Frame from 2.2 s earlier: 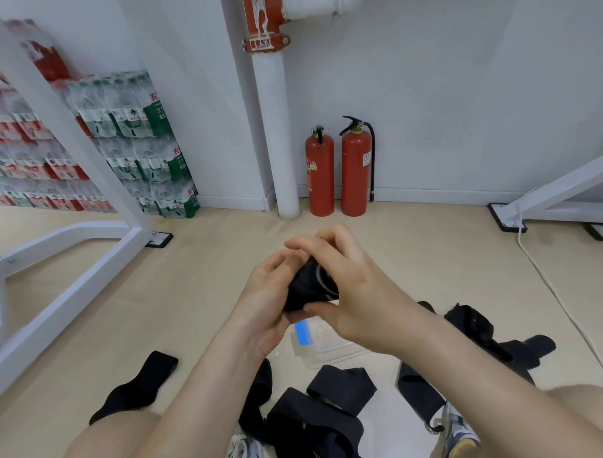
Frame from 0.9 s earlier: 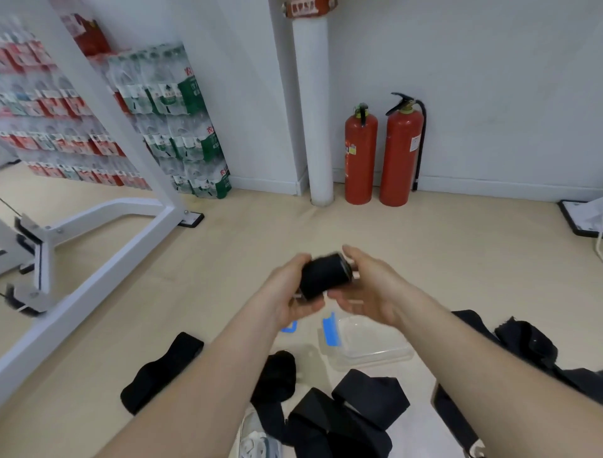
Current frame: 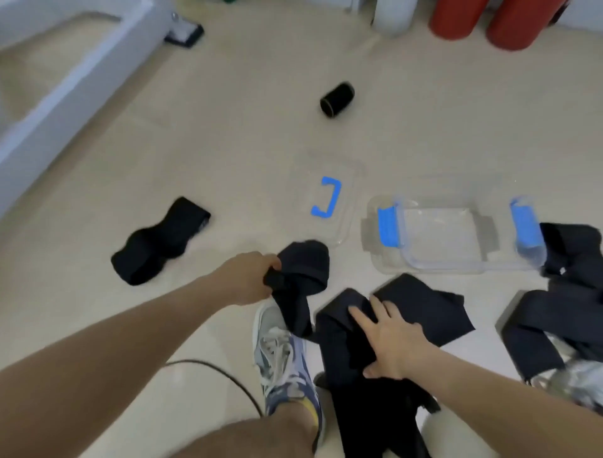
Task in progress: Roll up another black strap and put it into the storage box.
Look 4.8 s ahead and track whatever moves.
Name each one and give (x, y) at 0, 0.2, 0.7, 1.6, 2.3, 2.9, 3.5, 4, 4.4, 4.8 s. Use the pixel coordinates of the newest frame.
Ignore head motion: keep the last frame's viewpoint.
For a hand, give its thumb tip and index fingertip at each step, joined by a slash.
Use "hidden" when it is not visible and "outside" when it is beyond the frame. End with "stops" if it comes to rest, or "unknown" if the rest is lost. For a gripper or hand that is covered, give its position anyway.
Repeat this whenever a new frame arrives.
black XTEP wrist wrap: (160, 241) (160, 241) (160, 244) (166, 249) hidden outside (329, 362) (339, 104) (369, 204) (372, 258)
black XTEP wrist wrap: (300, 276) (302, 281) (283, 254) hidden (302, 249) (302, 249) (302, 249) (302, 249) (302, 249) (302, 237)
long black strap with yellow lettering: (358, 368) (362, 379) (355, 293) (352, 139) hidden outside outside (392, 137) (368, 165) (368, 165)
left hand: (269, 286)/(277, 271) (282, 299)/(276, 262) (200, 251)/(205, 229) (119, 197)/(108, 189) unknown
right hand: (364, 367)/(354, 302) (370, 354)/(359, 301) (329, 240)/(320, 248) (485, 113)/(493, 166) unknown

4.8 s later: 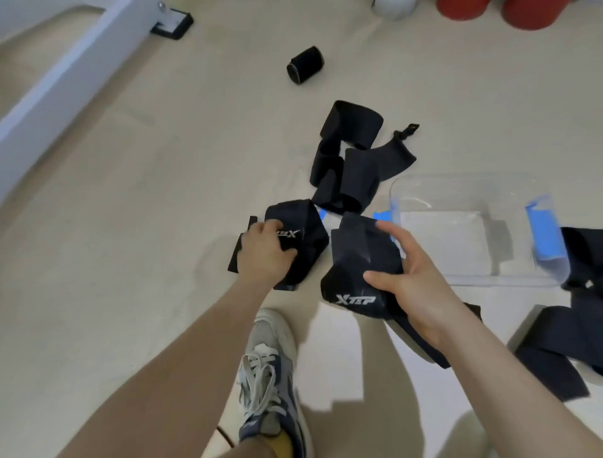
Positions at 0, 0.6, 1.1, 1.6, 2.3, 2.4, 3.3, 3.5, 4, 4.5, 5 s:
black XTEP wrist wrap: (360, 269) (442, 340) hidden hidden hidden hidden hidden hidden hidden hidden hidden
black XTEP wrist wrap: (287, 241) (255, 197) hidden hidden hidden hidden hidden hidden hidden hidden hidden
left hand: (293, 255)/(279, 233) (230, 139)/(294, 120) unknown
right hand: (366, 280)/(368, 228) (430, 295)/(433, 299) unknown

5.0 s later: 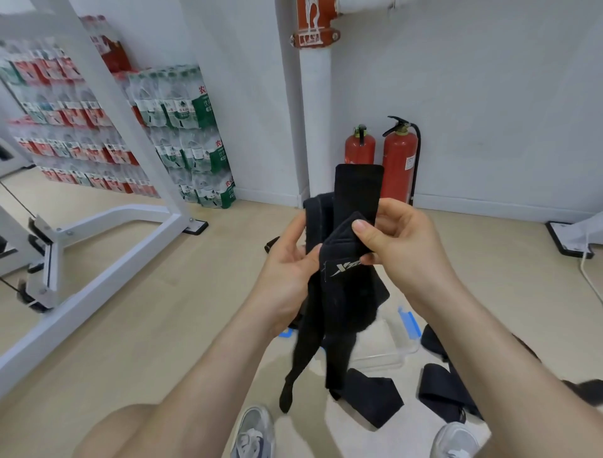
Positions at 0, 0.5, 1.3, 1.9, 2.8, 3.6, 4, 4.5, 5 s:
black XTEP wrist wrap: (346, 274) (344, 274) (343, 270) (346, 301) (309, 273) (362, 294) (310, 264) (317, 291) (333, 284)
black XTEP wrist wrap: (315, 283) (314, 307) (320, 313) hidden hidden hidden hidden hidden hidden
left hand: (332, 243)/(334, 206) (340, 250)/(345, 214) (331, 233)/(345, 216) (331, 247)/(337, 241) (284, 229)/(235, 187) (364, 271)/(365, 263) (286, 224)/(291, 221) (307, 235)/(305, 229) (341, 247)/(340, 222)
right hand: (355, 223)/(350, 206) (351, 219)/(346, 206) (343, 218)/(346, 206) (333, 227)/(341, 224) (315, 252)/(314, 263) (373, 209)/(358, 228) (321, 250)/(322, 254) (310, 271)/(324, 235) (351, 278)/(336, 267)

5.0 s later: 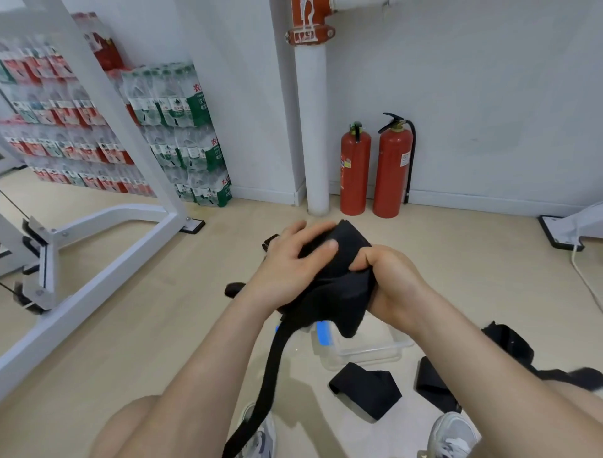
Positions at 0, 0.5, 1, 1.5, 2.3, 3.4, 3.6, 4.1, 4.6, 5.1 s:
black XTEP wrist wrap: (334, 279) (384, 244) (353, 298) (328, 266) (315, 276) (343, 246) (340, 244) (331, 233) (325, 245) (328, 232)
left hand: (342, 242)/(340, 218) (347, 263)/(348, 276) (351, 265)/(346, 251) (326, 260)/(324, 246) (296, 236)/(309, 233) (319, 281)/(322, 261) (317, 272)/(318, 261) (309, 263)/(317, 257) (314, 272)/(312, 258) (312, 265)/(301, 256)
right hand: (351, 273)/(337, 262) (396, 208)/(378, 210) (360, 214)/(341, 231) (337, 250)/(329, 245) (325, 260)/(314, 257) (332, 254)/(360, 190) (326, 258)/(354, 193) (322, 267)/(345, 194) (334, 262)/(324, 218) (330, 256)/(352, 192)

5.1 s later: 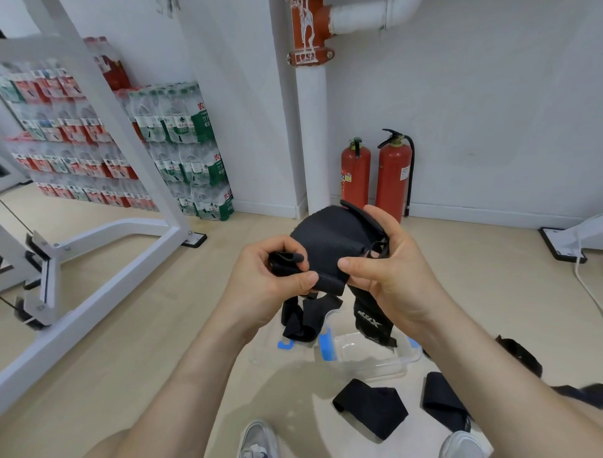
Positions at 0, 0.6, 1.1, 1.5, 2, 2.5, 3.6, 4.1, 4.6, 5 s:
black XTEP wrist wrap: (332, 247) (334, 257) (329, 258) (329, 255) (330, 263) (334, 259) (334, 269) (336, 279) stops
left hand: (316, 280)/(305, 271) (329, 285)/(317, 268) (322, 268)/(313, 262) (324, 266)/(289, 257) (325, 290)/(316, 263) (322, 266)/(306, 257) (324, 271)/(306, 263) (337, 278)/(323, 275) (330, 299)/(327, 273) (335, 281)/(323, 270)
right hand: (333, 271)/(354, 207) (325, 292)/(332, 225) (331, 281)/(334, 225) (328, 283)/(336, 222) (337, 275)/(334, 226) (332, 273)/(340, 221) (347, 254)/(335, 234) (341, 253)/(333, 238) (336, 262)/(336, 239) (345, 255)/(336, 242)

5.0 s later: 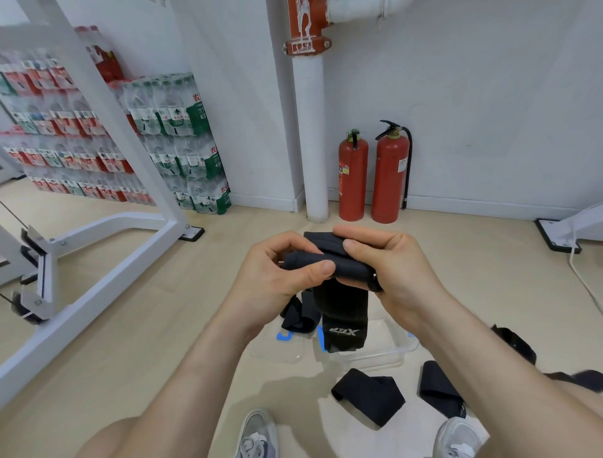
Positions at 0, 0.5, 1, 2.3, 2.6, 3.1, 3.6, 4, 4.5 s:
black XTEP wrist wrap: (335, 266) (330, 262) (330, 263) (333, 263) (344, 249) (342, 276) (334, 271) (338, 265) (342, 274)
left hand: (333, 269)/(321, 259) (319, 242)/(308, 246) (283, 230)/(277, 285) (319, 236)/(310, 255) (320, 238)/(325, 253) (345, 246)/(332, 208) (311, 231)/(308, 219) (323, 254)/(319, 222) (328, 253)/(324, 211)
right hand: (343, 244)/(334, 231) (337, 243)/(326, 242) (339, 242)/(333, 242) (321, 247)/(338, 218) (320, 245)/(363, 201) (334, 276)/(326, 221) (333, 255)/(338, 210) (344, 243)/(337, 235) (344, 227)/(331, 233)

